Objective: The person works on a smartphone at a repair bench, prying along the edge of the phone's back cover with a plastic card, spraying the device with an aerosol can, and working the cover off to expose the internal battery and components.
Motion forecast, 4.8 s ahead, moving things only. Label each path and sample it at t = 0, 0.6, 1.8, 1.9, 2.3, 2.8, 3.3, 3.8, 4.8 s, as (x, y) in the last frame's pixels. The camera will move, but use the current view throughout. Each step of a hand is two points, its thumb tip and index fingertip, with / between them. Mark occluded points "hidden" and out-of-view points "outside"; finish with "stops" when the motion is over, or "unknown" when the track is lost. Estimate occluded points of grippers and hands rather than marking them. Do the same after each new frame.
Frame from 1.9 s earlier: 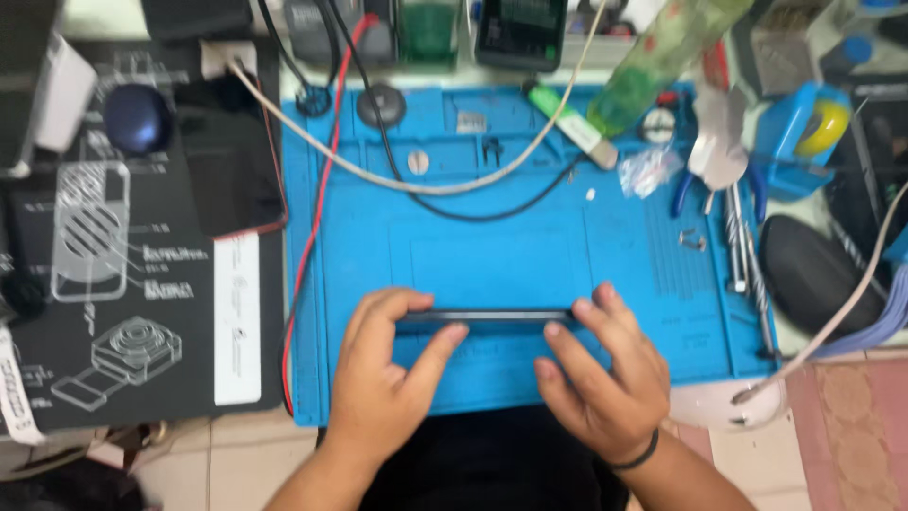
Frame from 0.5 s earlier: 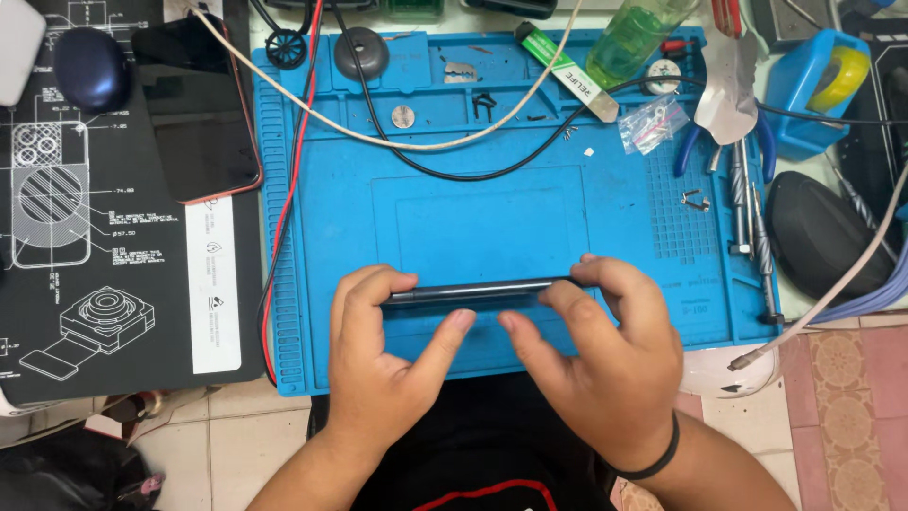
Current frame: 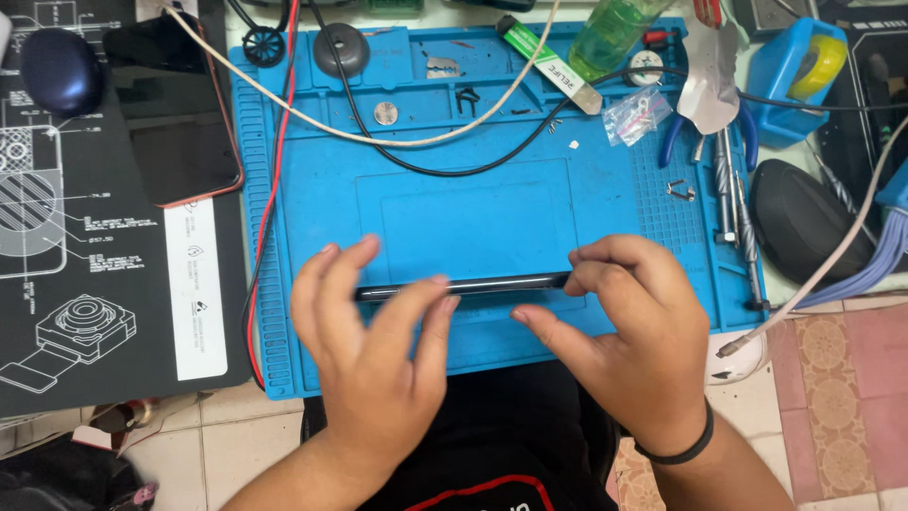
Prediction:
dark blue smartphone: (465, 287) (459, 284) (462, 279) (461, 279) (460, 285) (466, 278) (469, 276) (468, 276) (479, 265)
left hand: (444, 308)/(434, 289) (508, 302)/(534, 283) (522, 289)/(551, 276) (520, 290)/(552, 279) (516, 297)/(551, 291) (519, 291)/(555, 289) (516, 289)/(550, 289) (519, 288)/(552, 276) (514, 292)/(498, 261)
right hand: (523, 312)/(575, 284) (568, 314)/(578, 283) (594, 294)/(589, 285) (596, 297)/(589, 286) (597, 302)/(588, 297) (608, 300)/(593, 292) (608, 309)/(593, 290) (595, 298)/(592, 275) (591, 285)/(577, 263)

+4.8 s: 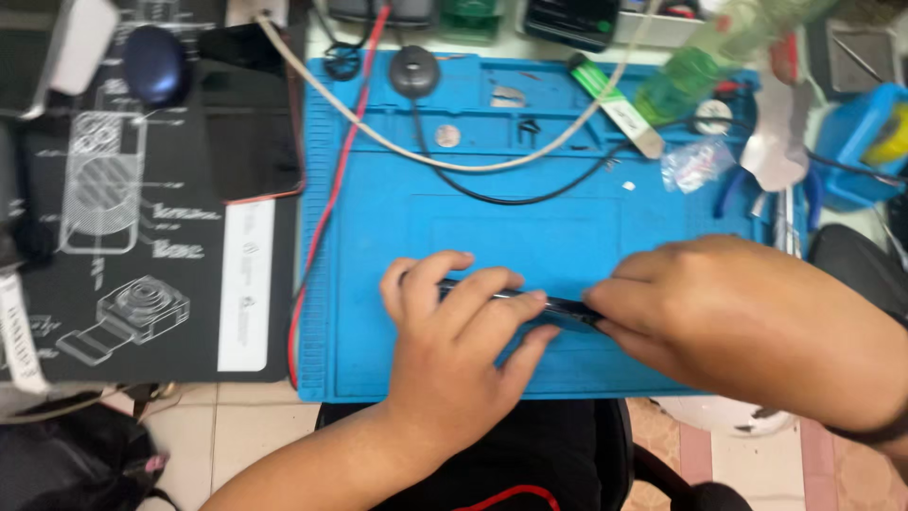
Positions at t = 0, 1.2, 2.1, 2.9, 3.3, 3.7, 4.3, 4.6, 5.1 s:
dark blue smartphone: (514, 301) (514, 295) (508, 294) (502, 297) (519, 290) (526, 283) (541, 277) stops
left hand: (547, 334)/(535, 303) (535, 348)/(560, 311) (565, 352)/(587, 312) (557, 346)/(594, 318) (575, 352)/(605, 311) (582, 358)/(603, 315) (609, 301)/(611, 304) (613, 272)/(579, 277) (608, 272)/(573, 280)
right hand: (625, 336)/(613, 311) (624, 337)/(598, 292) (617, 339)/(588, 282) (614, 341)/(587, 280) (627, 319)/(597, 268) outside outside outside outside

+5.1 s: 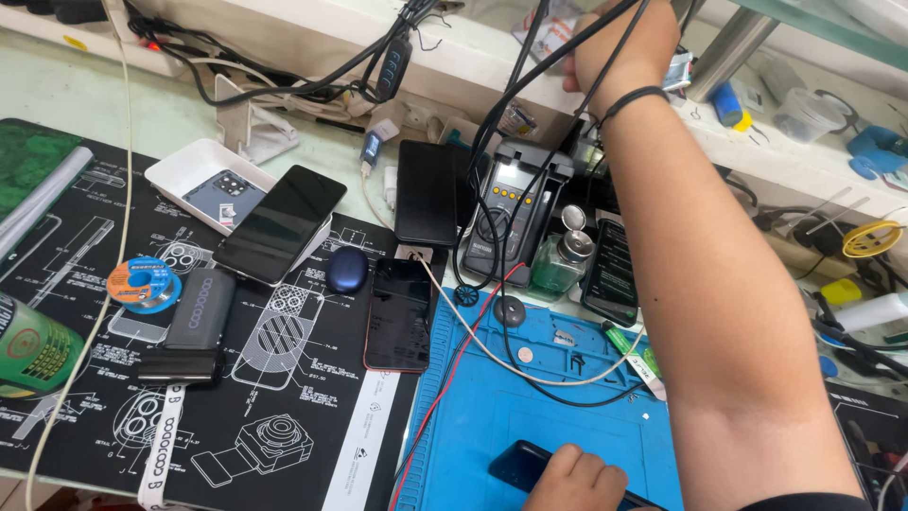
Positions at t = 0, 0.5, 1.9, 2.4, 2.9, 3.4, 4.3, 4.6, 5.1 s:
dark blue smartphone: (575, 485) (582, 506) outside outside outside outside outside (581, 510) (592, 507)
printed plastic card: (550, 31) hidden (612, 490) (613, 485) (679, 498) outside outside outside outside
left hand: (637, 493)/(608, 496) outside outside outside outside outside outside outside outside

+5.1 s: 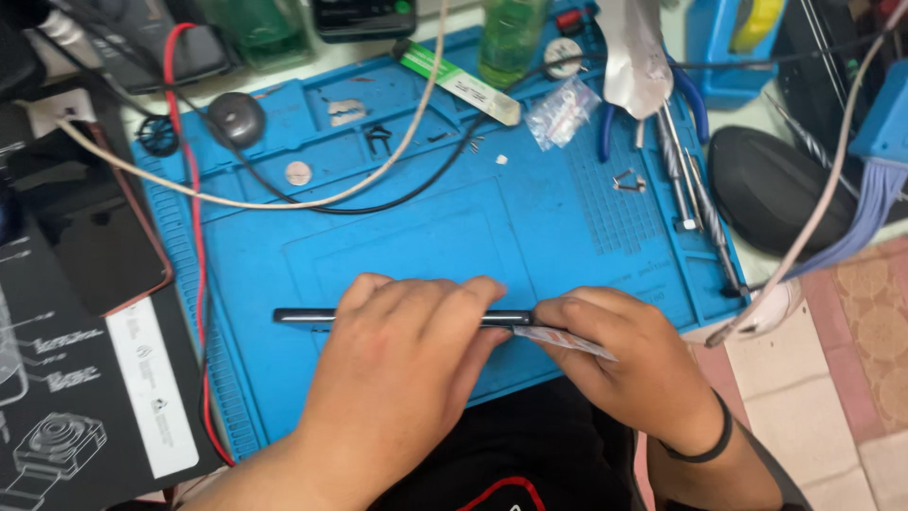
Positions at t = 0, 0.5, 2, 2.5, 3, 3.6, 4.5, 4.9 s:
dark blue smartphone: (404, 318) (392, 302) hidden (380, 304) (382, 306) (379, 300) (379, 308) (379, 311)
printed plastic card: (565, 342) (534, 254) (529, 275) (508, 241) (514, 241) (506, 226) (513, 232) (516, 242)
green aerosol can: hidden hidden hidden hidden (819, 435) (725, 411) (698, 415) (857, 392)
left hand: (496, 337)/(487, 304) (482, 299)/(467, 278) (471, 311)/(473, 273) (471, 280)/(454, 267) (465, 297)/(464, 265) (462, 286)/(457, 257) (462, 290)/(464, 264) (462, 297)/(465, 269)
right hand: (536, 341)/(539, 317) (629, 272)/(626, 187) unknown

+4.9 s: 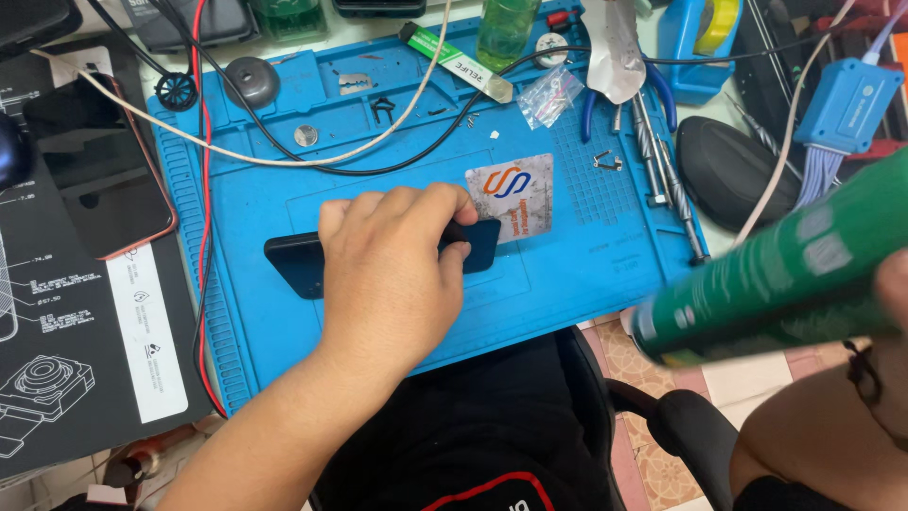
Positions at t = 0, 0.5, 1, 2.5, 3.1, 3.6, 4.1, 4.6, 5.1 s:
dark blue smartphone: (383, 257) (383, 261) (385, 261) (427, 283) (277, 271) (282, 275) (273, 276) (261, 279) (248, 272)
printed plastic card: (511, 197) (514, 208) (535, 232) (530, 297) (400, 241) (440, 268) (385, 268) (351, 261) (363, 254)
green aerosol can: (787, 277) (732, 176) (703, 178) (703, 178) (703, 178) (703, 178) (703, 178) (703, 178) (719, 223)
left hand: (459, 249)/(465, 219) (463, 253)/(466, 231) (463, 263)/(469, 246) (386, 319)/(340, 296) (253, 288)/(206, 269) (280, 304)/(284, 290) (322, 303)/(242, 286) (318, 239)/(272, 224) (328, 224)/(254, 220)
right hand: (786, 286)/(895, 160) (715, 245)/(899, 139) (527, 265)/(573, 201) (510, 299)/(526, 275) (393, 265)/(404, 234) (390, 284)/(406, 258) (378, 285)/(383, 261) (580, 288)/(665, 253) (681, 251)/(741, 165)

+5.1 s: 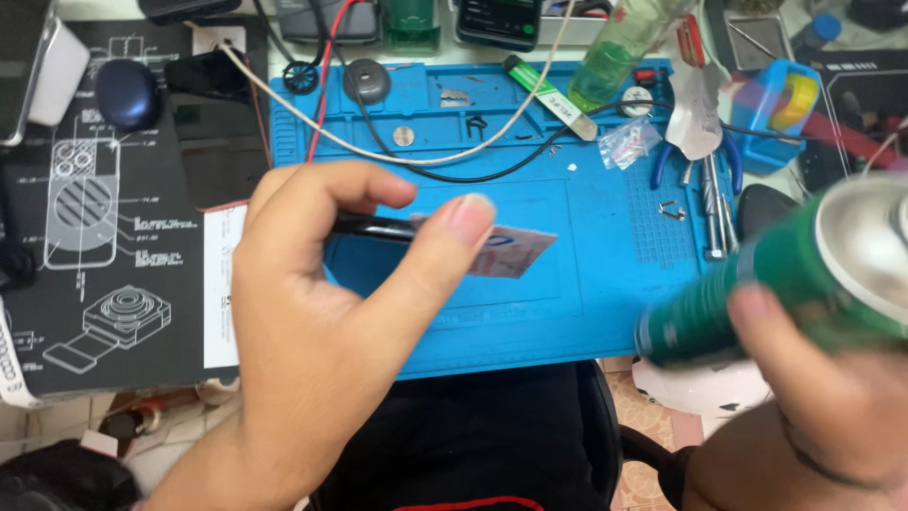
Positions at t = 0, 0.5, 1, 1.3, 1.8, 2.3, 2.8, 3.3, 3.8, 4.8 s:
dark blue smartphone: (390, 244) (384, 202) (382, 203) (380, 205) (383, 218) (400, 243) (396, 249) (388, 246) (386, 240) (367, 272)
printed plastic card: (490, 248) (499, 189) (501, 193) (498, 197) (501, 209) (480, 203) (493, 229) (490, 246) (475, 261) (482, 282)
green aerosol can: (787, 284) (664, 323) (660, 320) (783, 286) (745, 229) (723, 227) stops
left hand: (468, 216)/(401, 202) (494, 150)/(414, 163) (488, 158)/(407, 163) (490, 162)/(406, 161) (482, 181)/(406, 176) (468, 223)/(384, 217) (438, 249)/(397, 225) (431, 222)/(387, 233) (423, 256)/(377, 254) (370, 341)/(380, 286)
right hand: (746, 304)/(816, 236) (604, 358)/(653, 234) (611, 369)/(667, 235) (758, 297)/(876, 207) (726, 247)/(827, 194) (470, 246)/(476, 193) (473, 247)/(472, 215) (471, 261)/(466, 240) (463, 275)/(468, 258) (465, 288)/(474, 271)

